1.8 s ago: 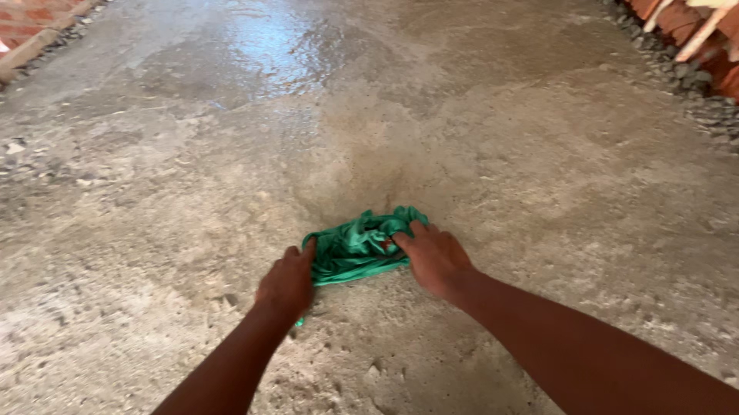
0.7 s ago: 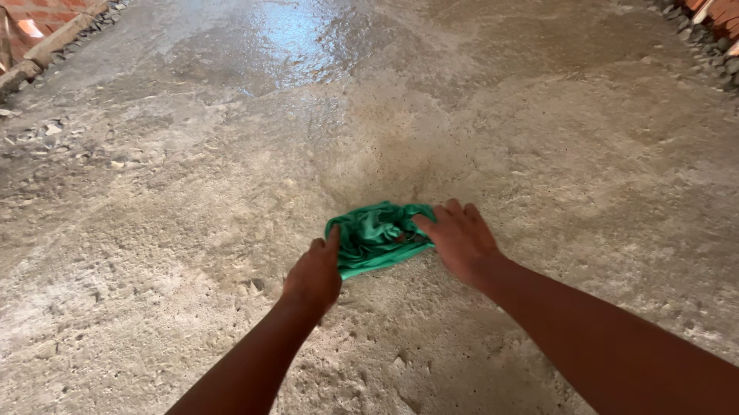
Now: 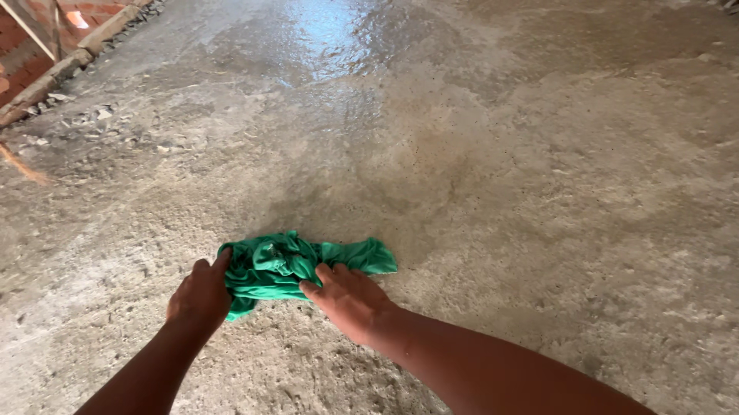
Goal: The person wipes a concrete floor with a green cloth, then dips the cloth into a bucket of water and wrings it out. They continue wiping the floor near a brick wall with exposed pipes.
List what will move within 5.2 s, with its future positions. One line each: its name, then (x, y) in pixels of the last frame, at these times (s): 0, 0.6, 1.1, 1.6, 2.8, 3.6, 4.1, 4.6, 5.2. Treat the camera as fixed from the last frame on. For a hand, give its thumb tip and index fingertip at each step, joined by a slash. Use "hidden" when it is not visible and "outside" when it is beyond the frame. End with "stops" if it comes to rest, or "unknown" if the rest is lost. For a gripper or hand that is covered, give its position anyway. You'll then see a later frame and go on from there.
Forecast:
green cloth: (281, 267) (347, 242) (258, 267) (337, 236) (300, 249) (250, 273) (297, 256) (379, 238) (267, 274)
left hand: (220, 287)/(228, 249) (292, 265)/(297, 226) (211, 300)/(206, 253) (296, 269)/(293, 219) (259, 269)/(252, 232) (203, 299)/(198, 259) (255, 270)/(253, 231) (337, 283)/(337, 225) (216, 300)/(219, 255)
right hand: (337, 304)/(305, 280) (394, 252)/(393, 239) (330, 311)/(282, 277) (397, 246)/(388, 236) (364, 262)/(355, 253) (288, 297)/(296, 304) (350, 261)/(359, 263) (436, 238)/(423, 222) (329, 313)/(300, 294)

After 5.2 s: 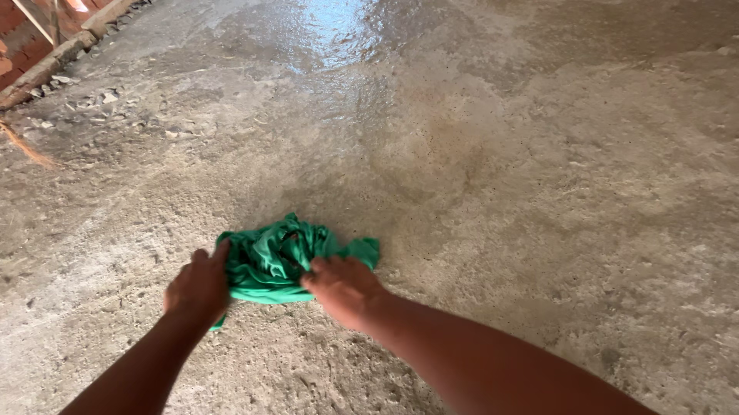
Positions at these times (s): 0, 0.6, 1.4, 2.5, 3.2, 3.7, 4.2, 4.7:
green cloth: (278, 262) (390, 226) (275, 242) (342, 234) (332, 256) (424, 235) (301, 269) (397, 239)
left hand: (227, 286)/(229, 242) (357, 267)/(361, 204) (253, 278)/(246, 251) (297, 261)/(306, 227) (302, 265)/(316, 224) (381, 249)/(396, 237) (284, 286)/(304, 263) (372, 251)/(376, 213)
right hand: (340, 300)/(312, 282) (420, 234)/(414, 213) (278, 287)/(280, 278) (379, 257)/(370, 222) (373, 268)/(346, 253) (449, 244)/(446, 220) (335, 297)/(310, 269) (423, 242)/(403, 229)

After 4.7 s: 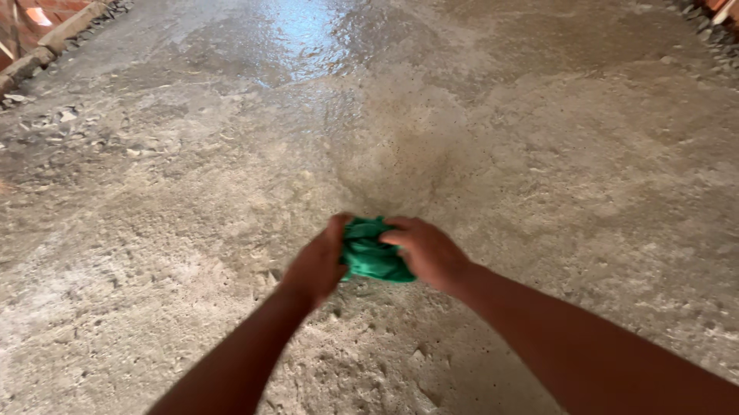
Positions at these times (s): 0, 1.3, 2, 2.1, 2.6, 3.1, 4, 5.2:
green cloth: (372, 249) (384, 241) (306, 264) (278, 268) (365, 236) (495, 227) (508, 226) (514, 221)
left hand: (347, 262)/(350, 224) (357, 268)/(364, 225) (285, 262)/(290, 238) (255, 267)/(259, 245) (342, 239)/(341, 218) (472, 249)/(471, 216) (487, 250)/(481, 217) (480, 235)/(482, 217)
right hand: (397, 251)/(377, 239) (433, 254)/(412, 235) (341, 268)/(332, 253) (322, 280)/(302, 254) (408, 250)/(401, 239) (544, 244)/(517, 219) (548, 236)/(534, 221) (569, 242)/(554, 214)

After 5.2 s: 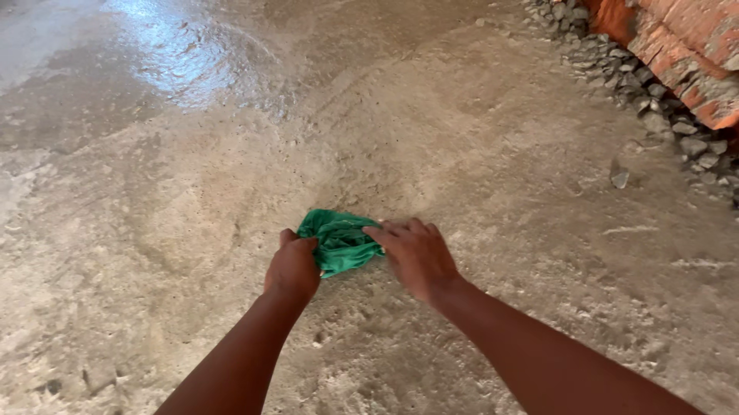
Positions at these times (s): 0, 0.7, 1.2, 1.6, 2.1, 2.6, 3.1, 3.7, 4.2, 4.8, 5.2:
green cloth: (339, 241) (251, 287) (398, 239) (367, 246) (216, 241) (331, 226) (198, 239) (270, 235) (346, 247) (207, 252) (337, 251)
left hand: (313, 264)/(316, 242) (227, 319)/(228, 285) (359, 247)/(369, 227) (360, 273)/(345, 230) (194, 241)/(206, 215) (295, 248)/(301, 213) (166, 243)/(180, 226) (235, 245)/(244, 214) (304, 246)/(317, 228) (177, 238)/(193, 223) (316, 268)/(319, 225)
right hand: (394, 253)/(370, 227) (273, 277)/(283, 277) (448, 241)/(434, 232) (395, 244)/(389, 235) (249, 268)/(243, 261) (381, 227)/(369, 216) (225, 249)/(230, 252) (314, 250)/(314, 249) (390, 271)/(380, 251) (254, 273)/(247, 263) (381, 266)/(376, 263)

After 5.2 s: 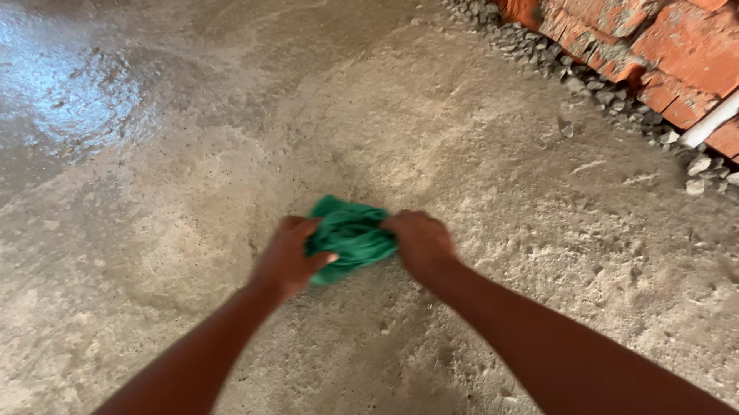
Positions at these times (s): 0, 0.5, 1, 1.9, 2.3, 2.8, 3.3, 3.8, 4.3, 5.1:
green cloth: (348, 239) (304, 244) (229, 275) (245, 266) (192, 280) (343, 203) (200, 223) (295, 200) (292, 207) (294, 231)
left hand: (335, 259)/(321, 220) (273, 261)/(273, 231) (197, 286)/(192, 257) (209, 289)/(209, 266) (156, 291)/(144, 264) (320, 219)/(309, 193) (169, 238)/(154, 207) (269, 220)/(263, 189) (249, 233)/(267, 202) (271, 253)/(261, 223)
right hand: (393, 239)/(385, 239) (352, 249)/(341, 247) (284, 291)/(278, 281) (287, 270)/(289, 273) (246, 280)/(247, 275) (388, 194)/(376, 189) (256, 249)/(249, 240) (344, 196)/(338, 195) (341, 214)/(317, 198) (353, 232)/(345, 227)

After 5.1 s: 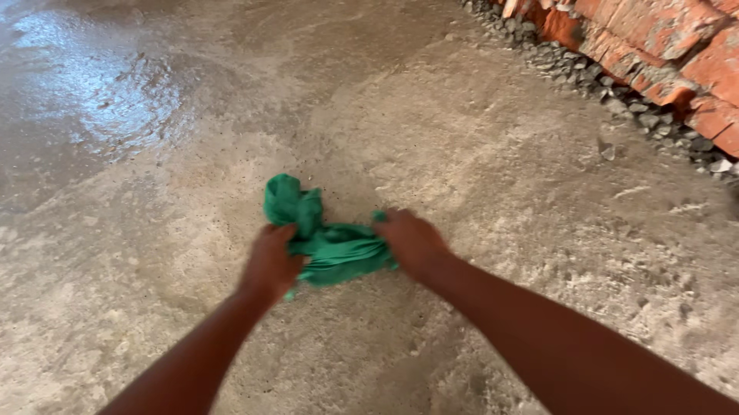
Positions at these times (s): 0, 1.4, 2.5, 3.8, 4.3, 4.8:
green cloth: (327, 240) (366, 254) (362, 233) (476, 213) (567, 202) (488, 188)
left hand: (303, 261)/(295, 230) (349, 278)/(338, 244) (357, 255)/(342, 228) (495, 236)/(462, 196) (591, 231)/(586, 210) (453, 189)/(457, 185)
right hand: (385, 245)/(377, 239) (444, 251)/(427, 239) (452, 230)/(435, 224) (534, 225)/(517, 209) (622, 210)/(621, 187) (534, 208)/(535, 165)

